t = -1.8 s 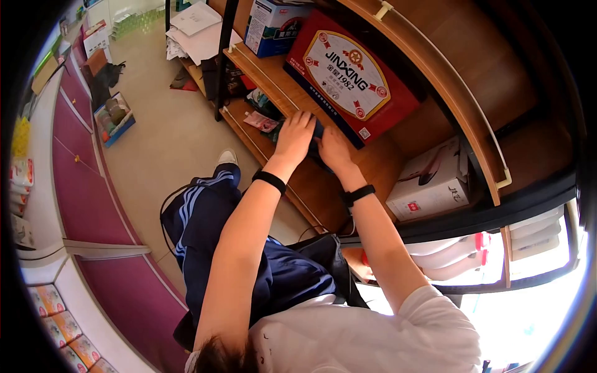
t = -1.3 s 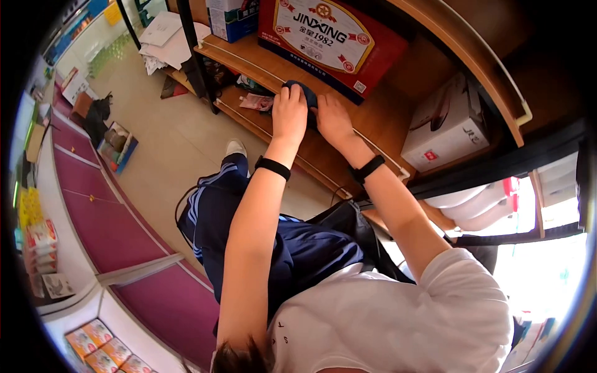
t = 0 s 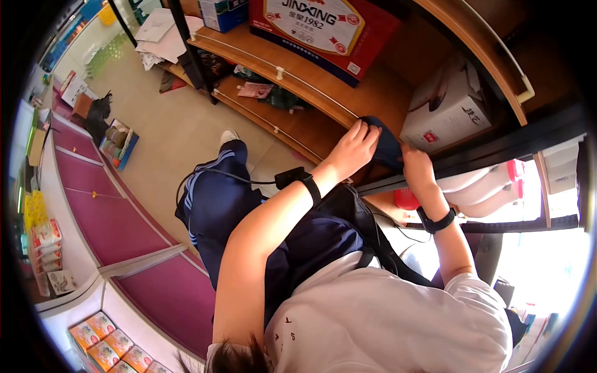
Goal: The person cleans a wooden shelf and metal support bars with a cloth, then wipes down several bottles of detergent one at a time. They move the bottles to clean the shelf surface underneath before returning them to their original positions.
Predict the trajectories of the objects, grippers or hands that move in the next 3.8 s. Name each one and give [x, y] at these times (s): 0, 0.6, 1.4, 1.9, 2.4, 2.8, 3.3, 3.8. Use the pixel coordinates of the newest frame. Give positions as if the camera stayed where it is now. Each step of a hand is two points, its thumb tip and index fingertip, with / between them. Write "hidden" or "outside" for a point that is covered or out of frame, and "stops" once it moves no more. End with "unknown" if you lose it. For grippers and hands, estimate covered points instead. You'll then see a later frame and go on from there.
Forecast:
dark blue cleaning cloth: [385, 144] [369, 132] [366, 138] [294, 94] [275, 81] [289, 88] [343, 121] [323, 102]
left hand: [369, 141]/[376, 125] [358, 132]/[357, 126] [346, 142]/[352, 128] [280, 99]/[278, 96] [273, 94]/[267, 71] [287, 104]/[286, 81] [335, 129]/[341, 114] [320, 114]/[308, 89]
right hand: [407, 156]/[404, 150] [374, 153]/[371, 146] [353, 164]/[377, 134] [290, 119]/[300, 82] [281, 105]/[285, 73] [296, 119]/[297, 86] [340, 151]/[352, 118] [322, 120]/[335, 94]

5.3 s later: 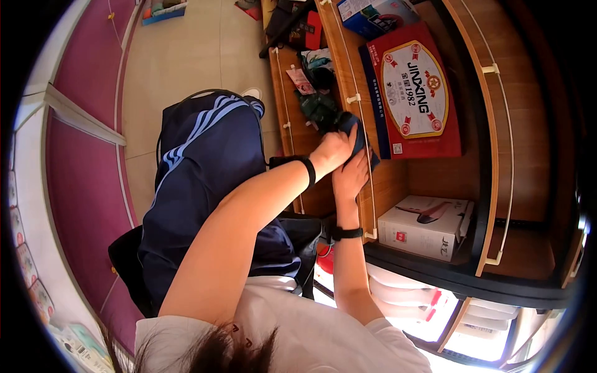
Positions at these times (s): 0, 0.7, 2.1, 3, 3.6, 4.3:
dark blue cleaning cloth: [358, 137] [351, 99] [351, 137] [350, 130] [358, 212] [350, 154]
left hand: [341, 142]/[352, 123] [338, 113]/[352, 92] [344, 133]/[338, 120] [349, 129]/[340, 136] [357, 223]/[358, 220] [346, 151]/[342, 147]
right hand: [341, 155]/[366, 146] [339, 107]/[356, 99] [342, 151]/[366, 143] [332, 148]/[360, 131] [342, 232]/[368, 220] [343, 175]/[359, 162]

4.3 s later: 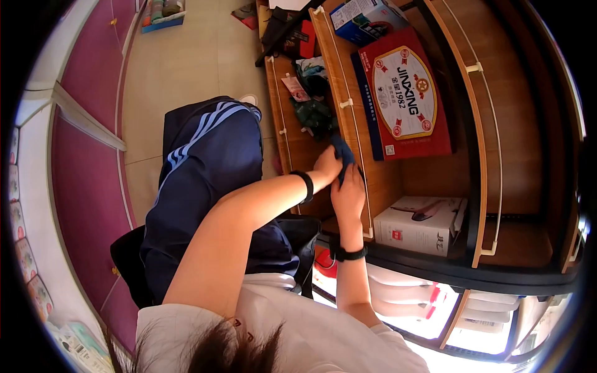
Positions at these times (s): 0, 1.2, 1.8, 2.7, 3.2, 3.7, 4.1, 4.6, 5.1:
dark blue cleaning cloth: [344, 157] [319, 37] [318, 45] [320, 103] [342, 159] [358, 182] [360, 162] [346, 118] [348, 143]
left hand: [340, 154]/[337, 150] [324, 36]/[317, 33] [332, 58]/[319, 47] [348, 127]/[337, 98] [367, 192]/[360, 167] [356, 191]/[362, 187] [356, 162]/[367, 154] [343, 118]/[336, 111] [345, 148]/[339, 153]
right hand: [338, 176]/[353, 163] [313, 58]/[330, 44] [319, 69]/[320, 56] [328, 117]/[333, 100] [344, 179]/[355, 165] [344, 203]/[363, 191] [340, 172]/[368, 161] [343, 133]/[362, 118] [344, 164]/[361, 144]

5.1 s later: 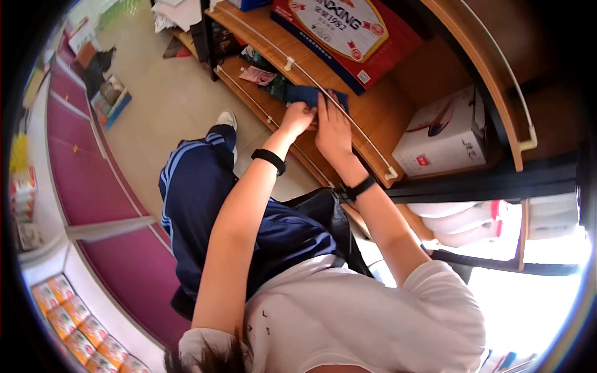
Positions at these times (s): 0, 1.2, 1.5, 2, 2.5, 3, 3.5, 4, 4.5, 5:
dark blue cleaning cloth: [314, 99] [332, 119] [299, 85] [287, 80] [337, 126] [358, 140] [301, 89] [288, 69] [301, 89] [215, 41]
left hand: [316, 104]/[315, 113] [334, 126]/[328, 129] [307, 95]/[300, 101] [288, 90]/[285, 87] [350, 138]/[347, 134] [357, 157]/[356, 154] [309, 102]/[309, 95] [287, 79]/[284, 74] [305, 94]/[306, 83] [202, 19]/outside
right hand: [322, 121]/[324, 92] [324, 137]/[335, 110] [301, 102]/[306, 77] [289, 100]/[290, 84] [340, 151]/[345, 126] [358, 166]/[369, 143] [309, 112]/[315, 90] [291, 92]/[296, 71] [312, 102]/[308, 86] [220, 33]/[224, 12]

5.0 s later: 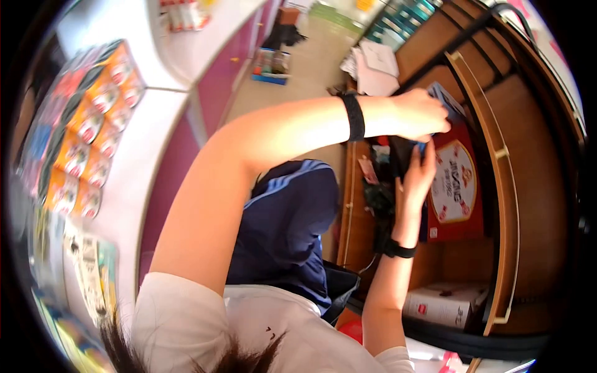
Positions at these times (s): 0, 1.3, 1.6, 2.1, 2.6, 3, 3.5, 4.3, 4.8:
dark blue cleaning cloth: [412, 147] [517, 269] [515, 233] [506, 174] [510, 202] [504, 265] [501, 256] [502, 182] [509, 257]
left hand: [423, 135]/[434, 126] [502, 286]/[521, 274] [501, 237]/[513, 229] [504, 178]/[505, 173] [503, 204]/[513, 196] [493, 280]/[507, 272] [504, 245]/[515, 238] [481, 185]/[509, 183] [491, 255]/[513, 252]
right hand: [416, 146]/[424, 136] [498, 297]/[514, 288] [503, 252]/[519, 244] [499, 189]/[504, 186] [504, 219]/[513, 216] outside outside [496, 196]/[506, 192] [499, 279]/[513, 266]

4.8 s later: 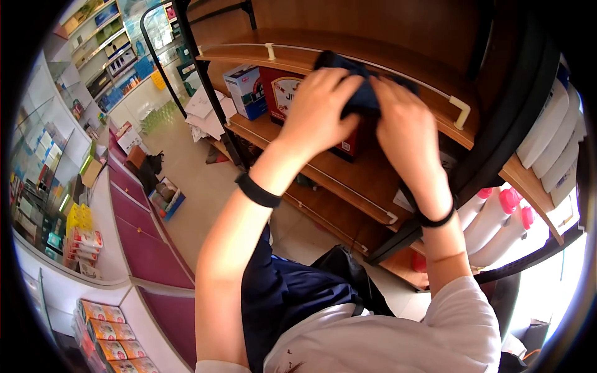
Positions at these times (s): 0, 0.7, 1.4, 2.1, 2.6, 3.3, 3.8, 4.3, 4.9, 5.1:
dark blue cleaning cloth: [364, 85] [369, 87] [286, 61] [362, 82] [478, 121] [540, 153] [478, 191] [439, 217] [442, 213] [429, 223]
left hand: [350, 111]/[359, 77] [352, 104]/[363, 79] [278, 73]/[280, 58] [340, 103]/[357, 76] [451, 129]/[488, 105] [523, 134]/[566, 131] [462, 201]/[486, 181] [422, 227]/[448, 215] [430, 224]/[453, 212] [417, 232]/[438, 221]
right hand: [390, 107]/[380, 79] [396, 123]/[375, 77] [290, 80]/[293, 59] [386, 109]/[373, 78] [505, 165]/[502, 121] [531, 177]/[553, 139] [474, 222]/[484, 206] [437, 245]/[449, 226] [436, 235]/[453, 219] [426, 247]/[439, 230]

